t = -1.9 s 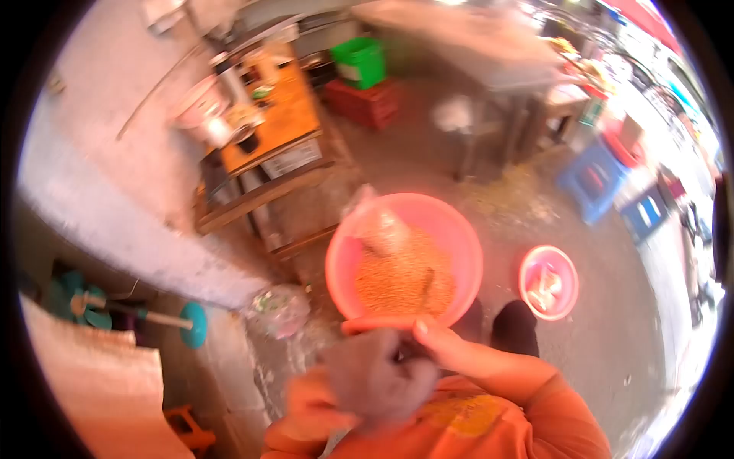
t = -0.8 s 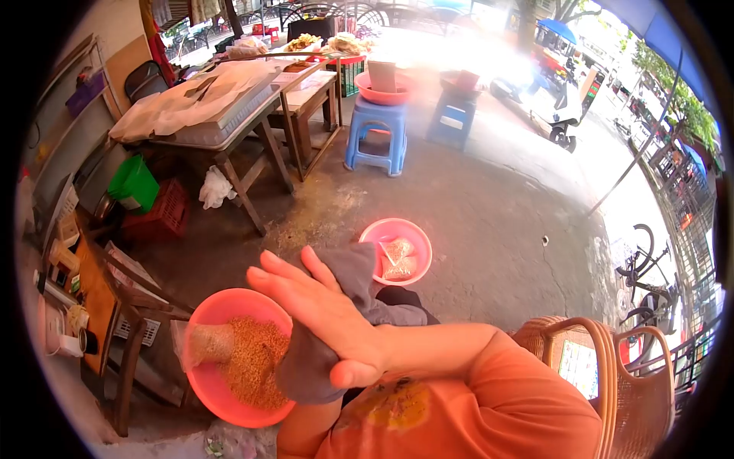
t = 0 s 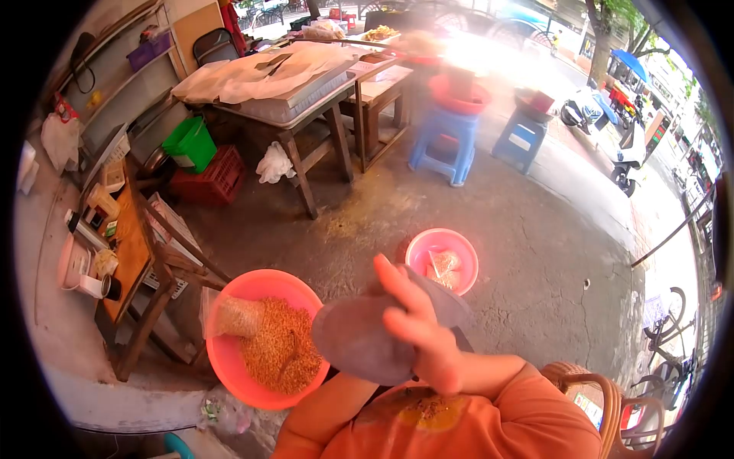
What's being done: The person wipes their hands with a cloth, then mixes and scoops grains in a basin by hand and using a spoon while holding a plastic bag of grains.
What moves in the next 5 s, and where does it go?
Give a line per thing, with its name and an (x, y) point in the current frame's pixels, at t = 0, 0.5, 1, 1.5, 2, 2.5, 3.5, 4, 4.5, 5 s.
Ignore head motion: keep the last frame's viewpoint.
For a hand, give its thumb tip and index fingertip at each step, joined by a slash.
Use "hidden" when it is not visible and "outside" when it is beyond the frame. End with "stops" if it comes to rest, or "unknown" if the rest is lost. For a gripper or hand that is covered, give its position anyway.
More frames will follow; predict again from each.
grey cloth: (378, 333) (370, 299) (410, 330) (445, 323) (415, 304) (381, 315) (404, 296) (373, 318) (391, 311) (407, 330)
left hand: (371, 305)/(376, 277) (341, 282)/(361, 261) (393, 298)/(403, 282) (411, 298)/(420, 286) (405, 297)/(414, 288) (396, 294)/(402, 287) (353, 294)/(359, 266) (327, 296)/(332, 269) (351, 288)/(360, 264) (384, 289)/(394, 270)
right hand: (461, 388)/(386, 317) (345, 362)/(329, 306) (451, 250)/(408, 249) (392, 329)/(380, 314) (384, 378)/(353, 316) (398, 294)/(387, 314) (363, 365)/(365, 308) (375, 377)/(345, 307) (356, 364)/(346, 303) (451, 250)/(410, 239)

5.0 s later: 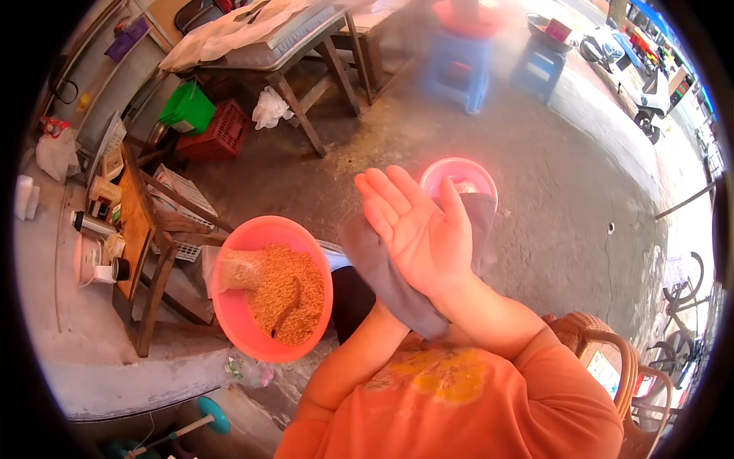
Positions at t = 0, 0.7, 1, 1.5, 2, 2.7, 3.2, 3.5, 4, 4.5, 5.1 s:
grey cloth: (401, 275) (447, 269) (409, 249) (352, 246) (386, 243) (183, 390) (156, 327) (180, 311) (168, 298) stops
black smartphone: hidden hidden hidden hidden hidden (119, 308) (119, 308) (119, 308) (119, 308) (115, 292) (116, 294)
left hand: (371, 228)/(385, 205) (391, 238)/(412, 232) (363, 242)/(385, 239) (323, 227)/(342, 217) (364, 238)/(388, 238) (135, 357)/(143, 351) (151, 278)/(152, 284) (148, 276)/(156, 288) (137, 286)/(138, 290) (117, 289)/(114, 293) (121, 291)/(112, 306)
right hand: (447, 178)/(393, 166) (353, 292)/(344, 271) (342, 328)/(317, 282) (440, 190)/(394, 185) (400, 222)/(383, 243) (377, 295)/(374, 289) (353, 336)/(345, 319) (353, 337)/(346, 322) (344, 335)/(339, 320) (349, 318)/(346, 304) (349, 299)/(346, 287)

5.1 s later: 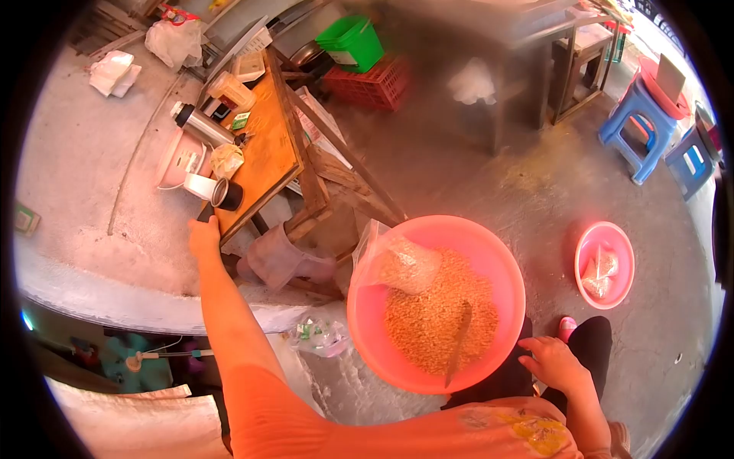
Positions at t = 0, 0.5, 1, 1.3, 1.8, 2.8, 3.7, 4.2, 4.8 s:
brown spoon: (459, 341) (459, 341) (459, 341) (459, 341) (459, 341) (459, 341) (459, 341) (459, 341) (469, 353)
black smartphone: (206, 216) (208, 226) (208, 236) stops
left hand: (215, 215)/(195, 226) (209, 217)/(183, 233) (236, 276)/(208, 277) (327, 330)/(303, 324) (359, 334)/(359, 330) (354, 331)/(344, 325) (361, 308)/(359, 307) (365, 326)/(365, 325) (364, 331)/(350, 320)
right hand: (523, 361)/(524, 345) (527, 357)/(528, 342) (526, 366)/(527, 351) (529, 378)/(530, 363) (557, 399)/(559, 392) (548, 296)/(548, 278) (500, 263)/(493, 234) (494, 277)/(486, 263) (463, 349)/(454, 323)

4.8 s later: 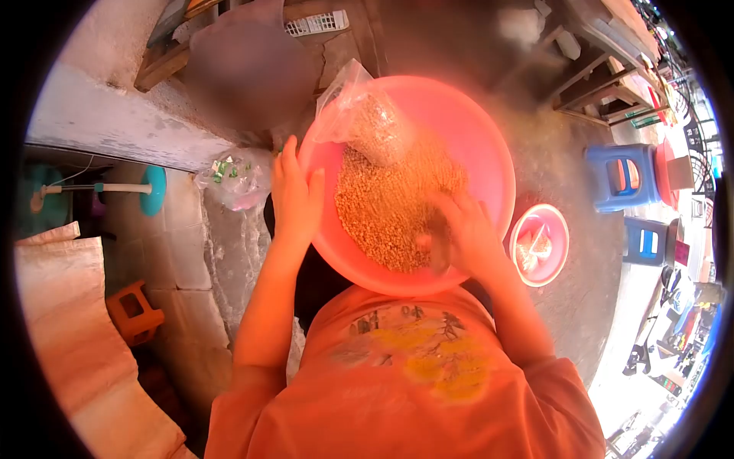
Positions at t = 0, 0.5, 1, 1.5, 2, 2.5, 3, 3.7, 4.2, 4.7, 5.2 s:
brown spoon: (439, 238) (469, 210) (462, 178) (483, 180) (480, 175) (466, 167) (478, 183) (493, 185) (453, 188) (478, 157) (498, 168)
left hand: (314, 163)/(299, 146) (361, 106)/(346, 103) (349, 109)/(347, 105) (348, 103)/(345, 100) (365, 104)/(355, 97) (371, 225)/(350, 181) (377, 246)/(359, 186) (401, 202)/(401, 164) (420, 265)/(411, 255) (357, 178)/(358, 170) (336, 164)/(337, 155)
right hand: (430, 231)/(432, 194) (459, 210)/(461, 195) (456, 179)/(457, 166) (478, 173)/(483, 172) (458, 177)/(453, 184) (449, 161)/(453, 167) (471, 189)/(479, 199) (482, 181)/(479, 179) (447, 197)/(451, 199) (469, 148)/(476, 145) (490, 158)/(489, 152)

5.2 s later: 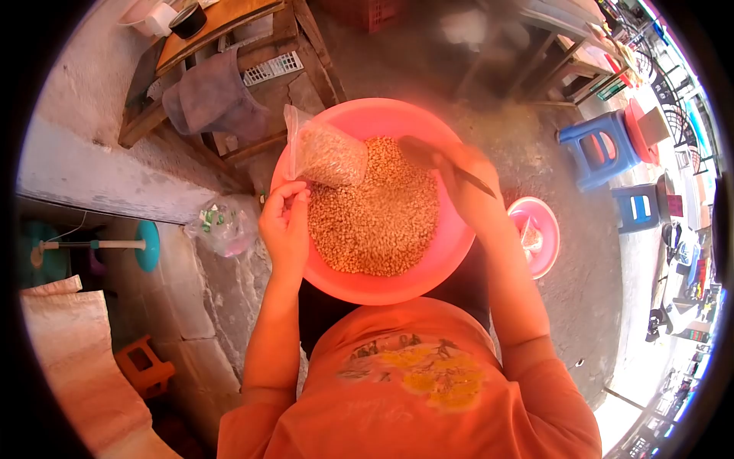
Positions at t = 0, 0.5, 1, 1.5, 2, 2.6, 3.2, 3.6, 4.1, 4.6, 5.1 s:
brown spoon: (445, 164) (434, 182) (414, 168) (436, 172) (434, 176) (423, 213) (448, 177) (422, 192) (416, 163) (426, 237) (377, 246)
left hand: (302, 192)/(302, 184) (287, 195)/(290, 187) (289, 195)/(292, 187) (322, 196)/(323, 189) (325, 196)/(324, 187) (354, 203)/(333, 202) (363, 219)/(357, 196) (318, 218)/(315, 204) (321, 219)/(321, 211) (309, 217)/(310, 204) (304, 216)/(285, 191)
right hand: (439, 157)/(437, 152) (412, 190)/(414, 194) (402, 174)/(400, 164) (431, 170)/(438, 168) (421, 177)/(424, 176) (419, 214)/(424, 214) (441, 175)/(440, 168) (415, 190)/(415, 182) (411, 162)/(408, 152) (421, 243)/(407, 219) (374, 246)/(368, 235)

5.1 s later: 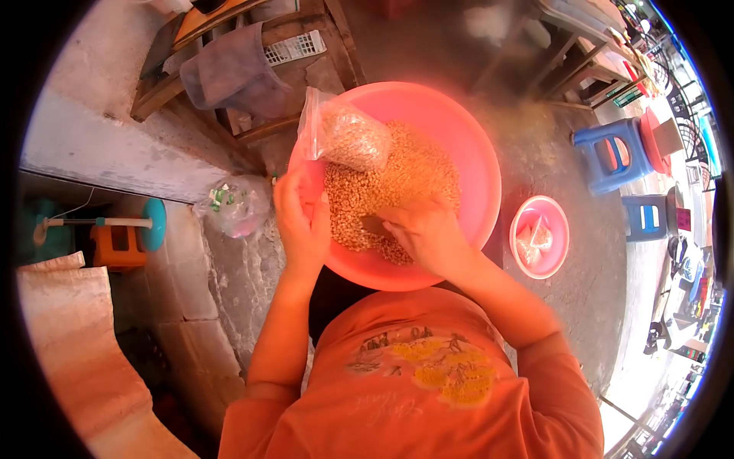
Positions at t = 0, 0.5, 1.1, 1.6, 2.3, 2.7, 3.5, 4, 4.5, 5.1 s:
clear plastic bag of grains: (349, 134) (355, 136) (379, 110) (376, 121) (360, 113) (354, 122) (357, 121) stops
brown spoon: (396, 229) (463, 229) (459, 228) (478, 149) (390, 177) (374, 235) (446, 227) (461, 203) (456, 177) (463, 170)
left hand: (322, 195)/(304, 168) (330, 115)/(320, 113) (353, 79)/(364, 69) (352, 122)/(342, 85) (309, 135)/(293, 114) (314, 137)/(308, 126) (323, 140)/(316, 133) (324, 141)/(316, 133) (324, 142)/(315, 130) (326, 140)/(313, 125)
right hand: (393, 230)/(388, 218) (451, 224)/(449, 212) (448, 221)/(450, 213) (470, 141)/(471, 130) (376, 174)/(368, 159) (377, 233)/(345, 230) (438, 227)/(432, 209) (448, 199)/(448, 194) (452, 175)/(451, 169) (459, 169)/(461, 159)

